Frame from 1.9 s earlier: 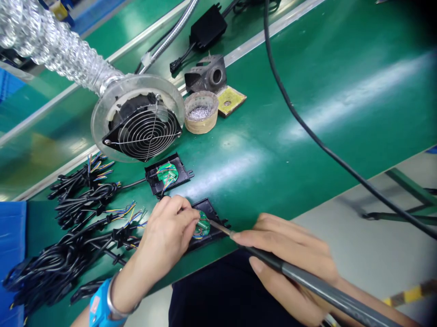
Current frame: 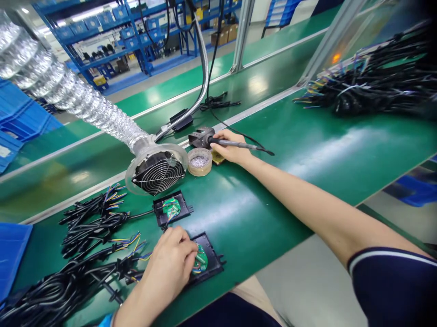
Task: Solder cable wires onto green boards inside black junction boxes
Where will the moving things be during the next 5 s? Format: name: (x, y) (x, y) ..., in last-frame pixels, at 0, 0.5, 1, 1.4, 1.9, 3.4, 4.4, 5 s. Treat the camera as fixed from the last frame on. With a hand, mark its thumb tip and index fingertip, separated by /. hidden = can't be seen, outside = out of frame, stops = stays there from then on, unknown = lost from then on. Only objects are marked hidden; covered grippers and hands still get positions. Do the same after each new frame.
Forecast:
soldering iron: (232, 144) (261, 168) stops
black junction box with attached cables: (201, 258) (197, 262) (197, 262) (185, 274) (211, 244) (193, 258) (192, 276) (192, 276)
black junction box with attached cables: (171, 208) (171, 208) (171, 208) (171, 208) (171, 208) (171, 208) (147, 223) (177, 234)
left hand: (192, 249)/(198, 254) (156, 282)/(159, 264) outside/(113, 319) outside (213, 264)/(197, 230) (197, 278)/(203, 258) (157, 264)/(160, 246) (155, 256)/(166, 226)
right hand: (213, 144)/(214, 139) (216, 163)/(219, 149) (169, 295)/(162, 287) outside (287, 228)/(298, 252) (221, 251)/(221, 257) (131, 221)/(141, 207) unknown

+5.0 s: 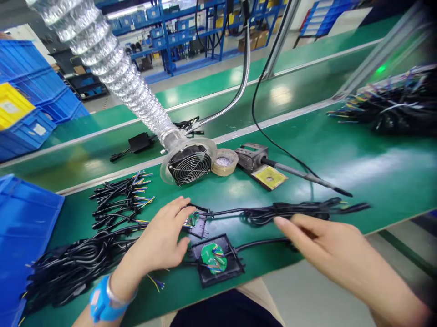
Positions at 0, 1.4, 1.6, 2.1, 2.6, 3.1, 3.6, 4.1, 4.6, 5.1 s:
black junction box with attached cables: (216, 259) (216, 259) (216, 259) (216, 259) (216, 259) (216, 259) (216, 259) (216, 259) (207, 267) (206, 253)
black junction box with attached cables: (196, 223) (200, 221) (184, 220) (185, 222) (185, 223) (189, 223) (188, 217) (188, 210) (195, 211) (195, 211)
left hand: (182, 235)/(194, 210) (192, 231)/(198, 211) (171, 233)/(176, 214) (170, 221)/(174, 218) (167, 221)/(168, 225) (170, 224)/(173, 231) unknown

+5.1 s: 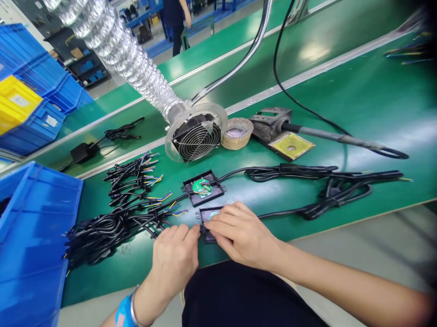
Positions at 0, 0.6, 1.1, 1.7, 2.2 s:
black junction box with attached cables: (215, 224) (217, 218) (209, 217) (214, 216) (215, 215)
left hand: (194, 233)/(199, 226) (194, 216)/(200, 212) (192, 216)/(196, 225) (196, 222)/(202, 217) (214, 237)/(219, 221)
right hand: (214, 229)/(206, 229) (213, 221)/(205, 214) (210, 224)/(211, 225) (203, 236)/(205, 214) (229, 231)/(220, 220)

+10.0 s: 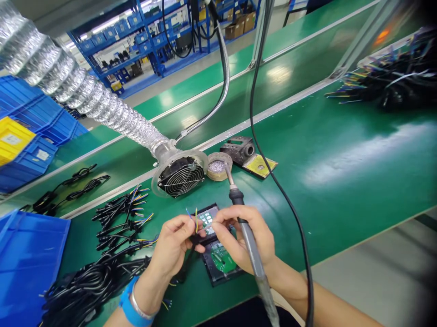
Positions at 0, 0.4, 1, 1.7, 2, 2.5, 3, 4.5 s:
soldering iron: (249, 241) (266, 240) (279, 230) (278, 229) (278, 229) (276, 248) (277, 245) (252, 241)
short black cable with colored wires: (193, 232) (201, 225) stops
left hand: (199, 219)/(200, 229) (198, 216)/(203, 217) (196, 219)/(200, 220) (197, 218)/(200, 219) (196, 218)/(200, 218) (197, 218)/(199, 217) (197, 218)/(199, 216) (209, 222)/(210, 228)
right hand: (216, 227)/(221, 220) (237, 227)/(225, 218) (238, 217)/(226, 210) (239, 217)/(225, 210) (239, 217)/(225, 210) (240, 224)/(224, 217) (241, 223)/(226, 215) (232, 223)/(222, 213)

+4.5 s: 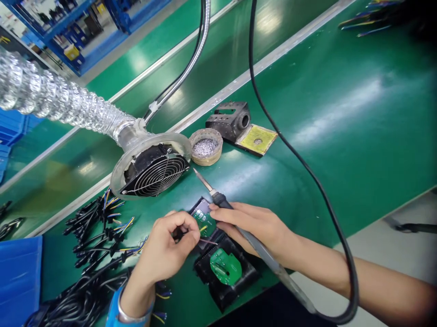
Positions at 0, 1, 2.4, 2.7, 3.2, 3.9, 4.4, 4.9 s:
soldering iron: (249, 236) (283, 233) (271, 257) (273, 245) (252, 239) (286, 236) (278, 240) (274, 246)
short black cable with colored wires: (186, 235) (192, 221) (190, 219) (190, 220) (193, 227) (196, 221) stops
left hand: (197, 229)/(198, 238) (186, 223)/(194, 220) (185, 224)/(193, 219) (186, 223)/(194, 220) (194, 224)/(197, 224) (194, 224)/(197, 230) (191, 225)/(196, 226) (191, 224)/(195, 227)
right hand: (225, 226)/(211, 217) (248, 228)/(228, 216) (242, 243)/(223, 241) (242, 229)/(223, 221) (227, 226)/(212, 216) (248, 227)/(230, 215) (244, 233)/(226, 231) (244, 236)/(226, 236)

